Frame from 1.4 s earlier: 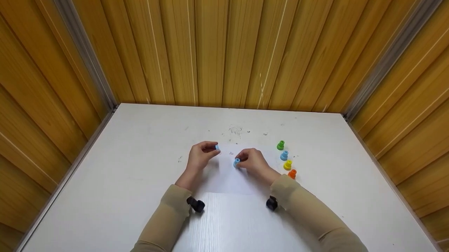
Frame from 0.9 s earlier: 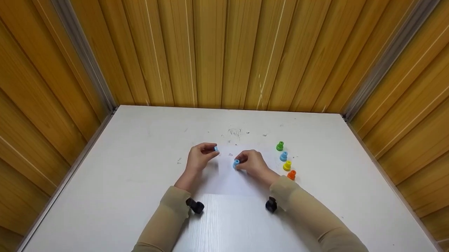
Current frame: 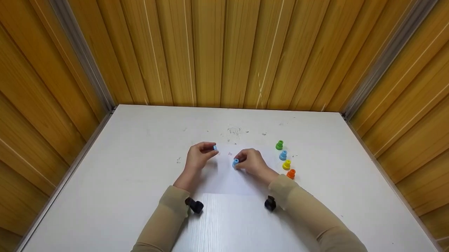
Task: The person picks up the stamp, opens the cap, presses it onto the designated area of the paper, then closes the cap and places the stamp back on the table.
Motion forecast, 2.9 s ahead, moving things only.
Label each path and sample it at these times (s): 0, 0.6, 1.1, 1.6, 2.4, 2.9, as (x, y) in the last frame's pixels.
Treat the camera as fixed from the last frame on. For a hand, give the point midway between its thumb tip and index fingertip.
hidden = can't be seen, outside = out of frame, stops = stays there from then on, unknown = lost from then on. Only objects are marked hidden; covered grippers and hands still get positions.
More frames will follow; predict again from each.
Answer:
light blue stamp: (235, 162) (236, 163) (245, 145) (247, 153) (242, 159) (248, 155)
light blue stamp cap: (215, 148) (216, 148) (219, 147) (233, 156) (237, 161) (243, 158)
left hand: (221, 150) (221, 150) (224, 150) (238, 157) (243, 163) (239, 160)
right hand: (239, 167) (238, 166) (247, 148) (249, 154) (245, 160) (250, 157)

